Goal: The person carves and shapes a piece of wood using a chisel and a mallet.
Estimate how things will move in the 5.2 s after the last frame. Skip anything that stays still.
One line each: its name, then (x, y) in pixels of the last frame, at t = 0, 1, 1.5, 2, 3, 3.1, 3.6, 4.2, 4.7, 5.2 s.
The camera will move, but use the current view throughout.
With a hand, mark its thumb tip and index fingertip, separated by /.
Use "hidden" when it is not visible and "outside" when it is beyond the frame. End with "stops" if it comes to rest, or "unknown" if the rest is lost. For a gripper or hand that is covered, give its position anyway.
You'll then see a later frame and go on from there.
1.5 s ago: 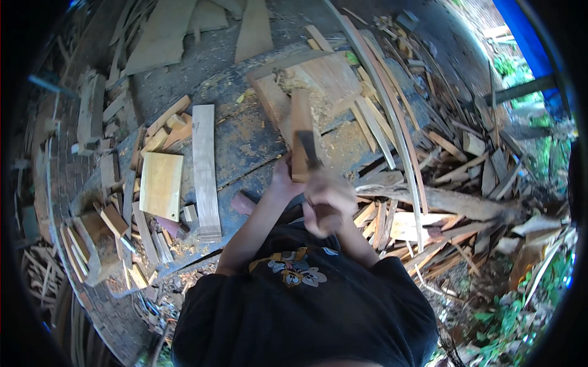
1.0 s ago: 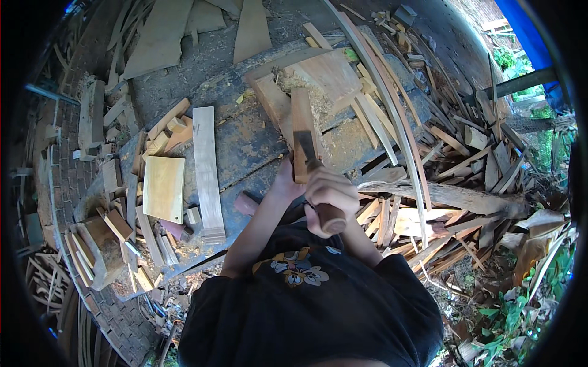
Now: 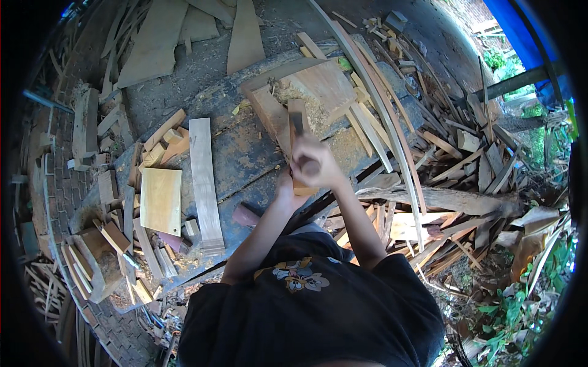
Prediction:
long rectangular brown wood piece: (300, 142) (301, 148) (298, 148) (300, 149) (303, 150) (300, 150) (302, 145) (278, 130) (286, 130) (289, 131)
wide chisel with round wooden handle: (302, 144) (305, 126) (318, 125) (296, 123) (298, 135) (299, 130) (373, 216) (376, 221) (352, 235) (329, 238)
left hand: (287, 160)/(307, 156) (291, 165)/(310, 164) (288, 166)/(305, 164) (290, 162)/(308, 160) (294, 158)/(310, 155) (291, 160)/(307, 155) (290, 161)/(308, 162) (259, 139)/(288, 145) (270, 139)/(294, 141) (273, 143)/(298, 145)
right hand: (294, 166)/(300, 163) (298, 144)/(304, 140) (310, 146)/(314, 141) (287, 144)/(294, 137) (288, 155)/(293, 147) (288, 146)/(294, 137) (366, 209)/(369, 214) (368, 209)/(368, 218) (339, 272)/(349, 264) (312, 282)/(324, 270)

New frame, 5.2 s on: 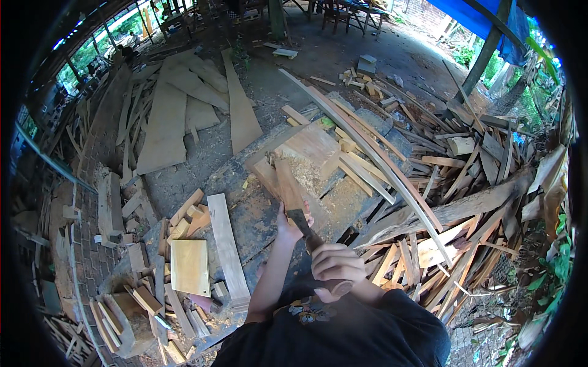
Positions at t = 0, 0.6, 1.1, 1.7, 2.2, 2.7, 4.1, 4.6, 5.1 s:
wide chisel with round wooden handle: (317, 247) (316, 234) (322, 245) (322, 242) (307, 220) (298, 213) (301, 199) (295, 202) (298, 217)
left hand: (279, 202)/(299, 198) (288, 199)/(308, 197) (291, 204)/(312, 202) (290, 205)/(313, 203) (290, 206)/(310, 203) (290, 207)/(295, 207) (288, 205)/(305, 198) (292, 206)/(308, 201) (285, 207)/(296, 207)
right hand: (312, 288)/(319, 275) (318, 255)/(331, 251) (324, 263)/(332, 268) (318, 261)/(326, 265) (303, 240)/(310, 243) (295, 226)/(300, 230) (295, 209)/(302, 212) (291, 212)/(295, 214) (294, 236)/(299, 238)

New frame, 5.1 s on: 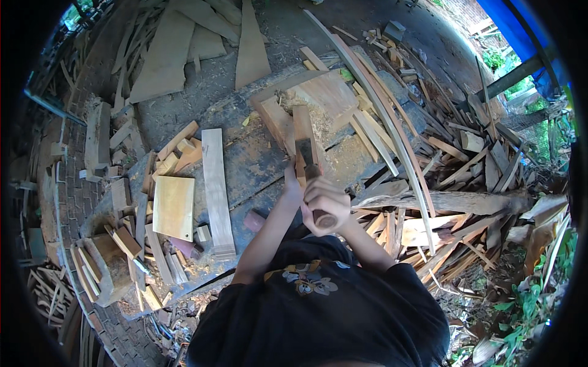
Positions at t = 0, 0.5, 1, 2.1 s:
long rectangular brown wood piece: (304, 142) (306, 147) (307, 150) (311, 155)
wide chisel with round wooden handle: (314, 179) (323, 167) (314, 138) (327, 136)
right hand: (304, 199)/(311, 204) (316, 178)/(322, 181) (304, 147)/(312, 148) (319, 142)/(327, 145)

